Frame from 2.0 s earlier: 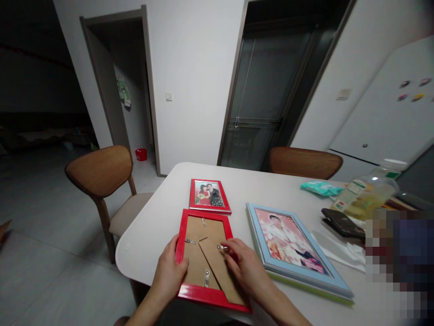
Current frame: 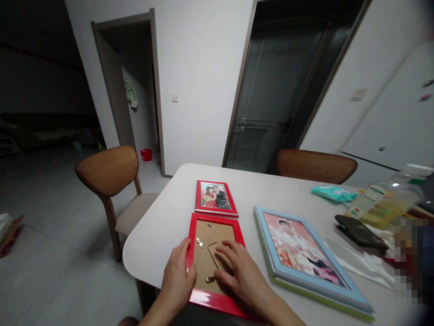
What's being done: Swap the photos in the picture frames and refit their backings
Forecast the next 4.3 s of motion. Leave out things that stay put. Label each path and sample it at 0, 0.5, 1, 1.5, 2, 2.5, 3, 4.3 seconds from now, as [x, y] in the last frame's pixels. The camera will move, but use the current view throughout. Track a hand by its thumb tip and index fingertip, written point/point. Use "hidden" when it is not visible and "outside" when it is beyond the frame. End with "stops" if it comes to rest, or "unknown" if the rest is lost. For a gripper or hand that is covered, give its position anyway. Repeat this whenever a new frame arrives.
larger brown backing board: [216, 260] [210, 248] [159, 245] [149, 243] stops
purple wedding photo with cream backing sheet: hidden hidden [218, 259] [217, 251] [180, 244] [183, 246] [176, 246] [224, 256]
left hand: [189, 263]/[190, 239] [195, 245]/[196, 244] [147, 238]/[145, 235] [241, 297]/[244, 257] [162, 258]/[158, 237] [166, 276]/[174, 247] [171, 273]/[188, 250] [204, 274]/[206, 250]
right hand: [216, 271]/[212, 253] [218, 254]/[211, 239] [243, 253]/[239, 232] [236, 240]/[241, 219] [242, 250]/[237, 237] [234, 249]/[232, 234] [201, 244]/[206, 227] [236, 240]/[230, 224]

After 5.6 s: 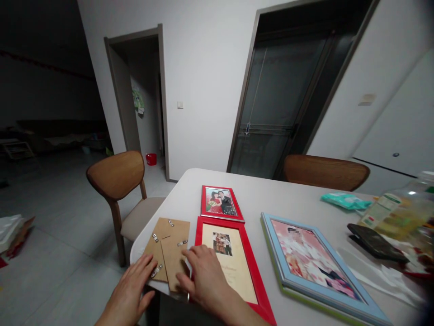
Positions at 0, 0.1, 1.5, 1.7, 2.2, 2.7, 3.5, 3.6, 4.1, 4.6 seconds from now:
larger red picture frame: [227, 265] [227, 265] [225, 257] [223, 258] [225, 261] [224, 258] [223, 260] [222, 261] [261, 232] [326, 255]
larger brown backing board: [167, 251] [167, 253] [228, 251] [227, 253] [225, 259] [222, 254] [222, 257] [222, 258] [295, 224] hidden
purple wedding photo with cream backing sheet: [226, 263] [226, 263] hidden hidden hidden hidden hidden hidden hidden [324, 253]
left hand: [146, 288]/[157, 263] [145, 284]/[154, 261] [221, 309]/[219, 293] [220, 313]/[217, 295] [222, 313]/[218, 291] [222, 312]/[218, 293] [223, 313]/[220, 285] [221, 307]/[217, 290] [258, 277]/[247, 256] [303, 277]/[293, 252]
right hand: [180, 276]/[182, 260] [170, 282]/[175, 261] [228, 306]/[222, 296] [235, 281]/[225, 271] [240, 255]/[235, 255] [208, 240]/[206, 244] [218, 221]/[221, 226] [223, 216]/[223, 223] [258, 241]/[243, 238] [344, 250]/[336, 241]

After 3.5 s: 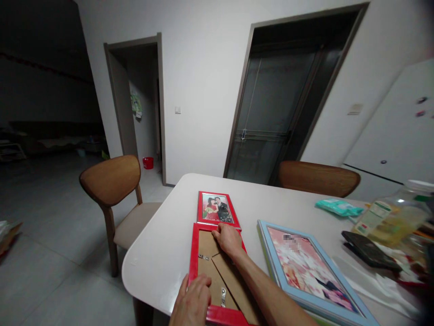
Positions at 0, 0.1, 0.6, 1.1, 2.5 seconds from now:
larger red picture frame: [219, 271] [218, 272] [254, 241] [318, 264] [315, 267]
larger brown backing board: [218, 269] [217, 270] [241, 234] hidden hidden
smaller red picture frame: [217, 209] [217, 209] [217, 209] [217, 209] [210, 273]
red-dress couple photo with white backing sheet: [217, 208] [217, 208] [217, 208] [217, 208] [210, 271]
left hand: outside/[216, 298] [217, 321]/[213, 303] [255, 292]/[243, 268] [300, 289]/[290, 261] [230, 324]/[226, 314]
right hand: [214, 228]/[217, 233] [219, 223]/[220, 230] [255, 251]/[240, 247] [339, 259]/[332, 249] [247, 264]/[244, 247]

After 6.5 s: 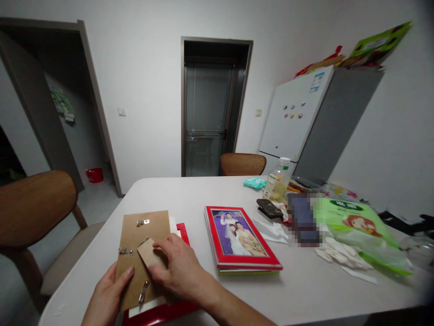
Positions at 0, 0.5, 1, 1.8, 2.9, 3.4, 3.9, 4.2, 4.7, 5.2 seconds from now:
smaller red picture frame: [163, 281] [163, 281] [163, 281] [160, 274] [167, 264] [171, 277] [167, 276] stops
smaller brown backing board: [145, 257] [121, 258] [124, 269] [66, 295] stops
red-dress couple photo with white backing sheet: [173, 226] [142, 291] [178, 256] [159, 270] [141, 257] [125, 286] [122, 267] [136, 275] [172, 271] [169, 270]
left hand: [138, 266]/[134, 254] [118, 271]/[121, 256] [118, 271]/[122, 264] [130, 294]/[132, 266] [147, 283]/[149, 250] [96, 322]/[100, 290] [112, 314]/[125, 273] [121, 283]/[119, 263] [147, 322]/[152, 284] outside/[152, 295]
right hand: [157, 265]/[157, 247] [166, 267]/[165, 250] [166, 314]/[162, 287] [177, 272]/[172, 263] [173, 243]/[181, 221] [189, 260]/[186, 246] [134, 260]/[140, 235] [158, 256]/[167, 240] [186, 249]/[186, 231] [175, 258]/[177, 244]

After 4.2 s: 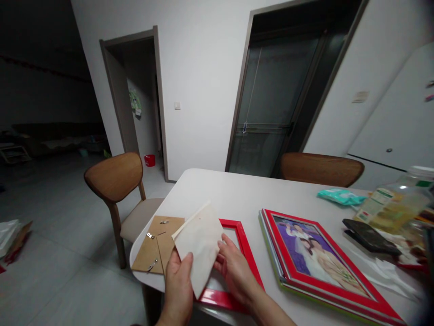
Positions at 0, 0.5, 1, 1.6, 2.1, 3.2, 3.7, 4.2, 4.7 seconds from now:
smaller red picture frame: [224, 261] [224, 261] [224, 261] [224, 261] [224, 261] [216, 251] [217, 253] stops
smaller brown backing board: [160, 243] [160, 243] [160, 243] [159, 247] [188, 250] [214, 247] [216, 250] [215, 252] hidden
red-dress couple photo with white backing sheet: [199, 248] [229, 258] [222, 255] [223, 257] [223, 257] hidden hidden hidden hidden
left hand: [190, 250]/[185, 233] [206, 290]/[210, 261] [203, 297]/[210, 271] [143, 280]/[149, 262] [181, 278]/[180, 258] [213, 300]/[213, 284] [208, 299]/[211, 286] stops
right hand: [218, 239]/[223, 228] [242, 242]/[241, 225] [229, 247]/[230, 235] [169, 269]/[173, 247] [210, 273]/[200, 255] [223, 290]/[214, 283] [236, 248]/[233, 256] [212, 243]/[212, 250] unknown

